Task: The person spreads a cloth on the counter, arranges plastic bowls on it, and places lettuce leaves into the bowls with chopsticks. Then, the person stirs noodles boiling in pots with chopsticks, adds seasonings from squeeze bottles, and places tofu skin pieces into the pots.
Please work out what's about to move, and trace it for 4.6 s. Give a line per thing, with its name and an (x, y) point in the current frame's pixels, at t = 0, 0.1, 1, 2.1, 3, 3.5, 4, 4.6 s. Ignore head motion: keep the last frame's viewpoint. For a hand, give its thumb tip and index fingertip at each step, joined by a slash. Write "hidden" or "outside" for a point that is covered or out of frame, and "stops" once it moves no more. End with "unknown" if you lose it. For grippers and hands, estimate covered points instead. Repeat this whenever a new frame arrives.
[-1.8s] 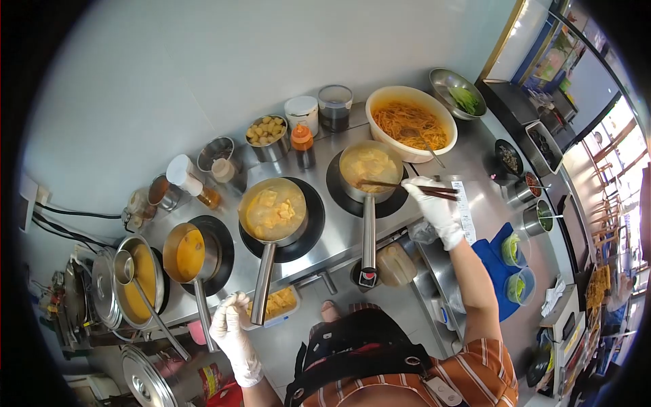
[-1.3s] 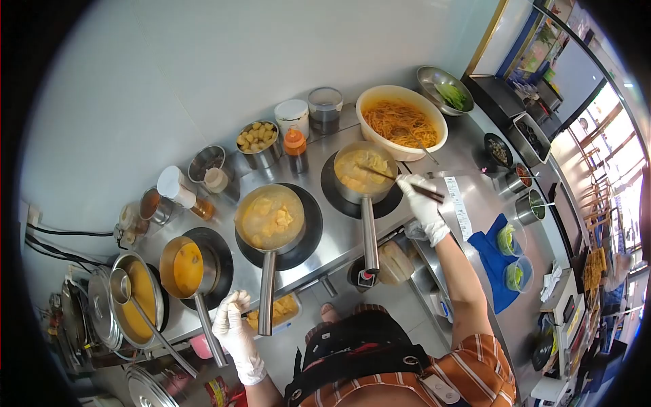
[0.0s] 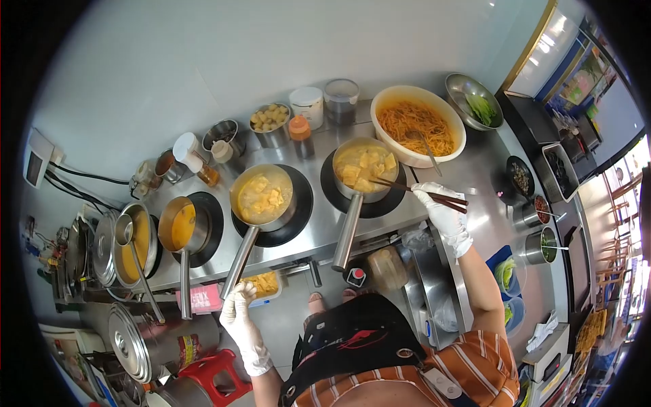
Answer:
long dark wooden chopsticks: (419, 192) (427, 187) (298, 196) (280, 202) (267, 202) (287, 200) (261, 188) (281, 181)
right hand: (420, 190)/(420, 188) (427, 186)/(426, 185) (294, 195)/(293, 192) (278, 204)/(278, 201) (266, 208)/(265, 204) (285, 204)/(284, 200) (260, 191)/(259, 187) (279, 187)/(279, 182)

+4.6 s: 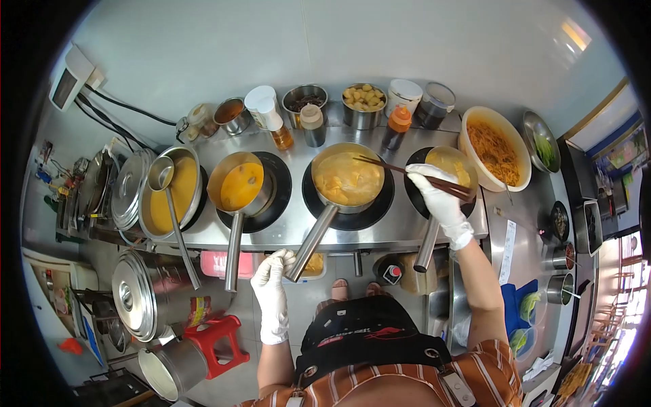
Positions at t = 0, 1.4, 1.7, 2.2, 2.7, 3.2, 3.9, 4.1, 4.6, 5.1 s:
long dark wooden chopsticks: (413, 175) (513, 206) (512, 211) (513, 200) (512, 213) (512, 196) (503, 203) (511, 201) (409, 191) (430, 191)
left hand: (278, 259)/(283, 252) (325, 252)/(329, 247) (335, 256)/(339, 250) (333, 268)/(336, 261) (344, 269)/(347, 262) (341, 273)/(344, 266) (364, 277)/(367, 273) (352, 278)/(356, 276) (337, 282)/(341, 280) (330, 275)/(335, 275)
right hand: (410, 180)/(410, 175) (513, 206)/(512, 205) (512, 211)/(511, 208) (512, 200)/(511, 197) (513, 214)/(512, 211) (513, 193)/(513, 194) (505, 204)/(504, 200) (524, 206)/(518, 202) (405, 195)/(403, 191) (426, 193)/(425, 190)

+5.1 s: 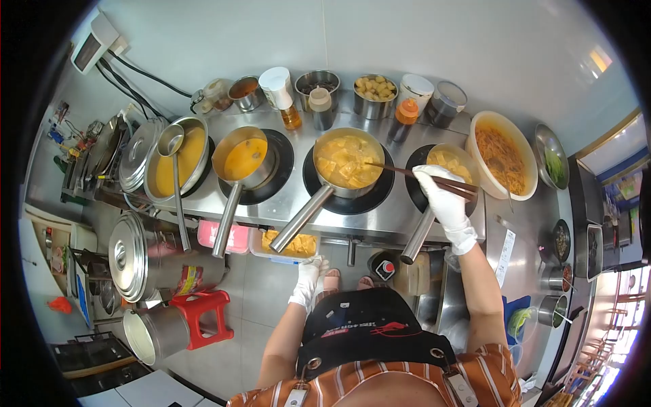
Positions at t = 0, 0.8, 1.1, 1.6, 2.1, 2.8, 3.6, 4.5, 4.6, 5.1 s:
long dark wooden chopsticks: (422, 177) (423, 209) (426, 212) (428, 207) (430, 203) (465, 256) (589, 235) (590, 203) (588, 194) (589, 189)
green lettuce leaf: (553, 166) (553, 166) (553, 166) (553, 166) (553, 166) (553, 166) (553, 166) (553, 166) (548, 157) (549, 150)
left hand: (318, 256)/(324, 257) (339, 242)/(334, 247) (343, 238)/(336, 240) (338, 246)/(330, 245) (279, 214)/(292, 227) (318, 217)/(318, 220) (473, 230)/(471, 219) (507, 225)/(504, 221) (505, 225)/(502, 220) (495, 228)/(491, 223)
right hand: (417, 178)/(417, 175) (447, 217)/(444, 209) (450, 222)/(448, 215) (451, 220)/(448, 212) (441, 208)/(436, 204) (485, 278)/(478, 271) (590, 232)/(590, 230) (593, 205)/(592, 203) (589, 196)/(588, 193) (592, 189)/(591, 187)

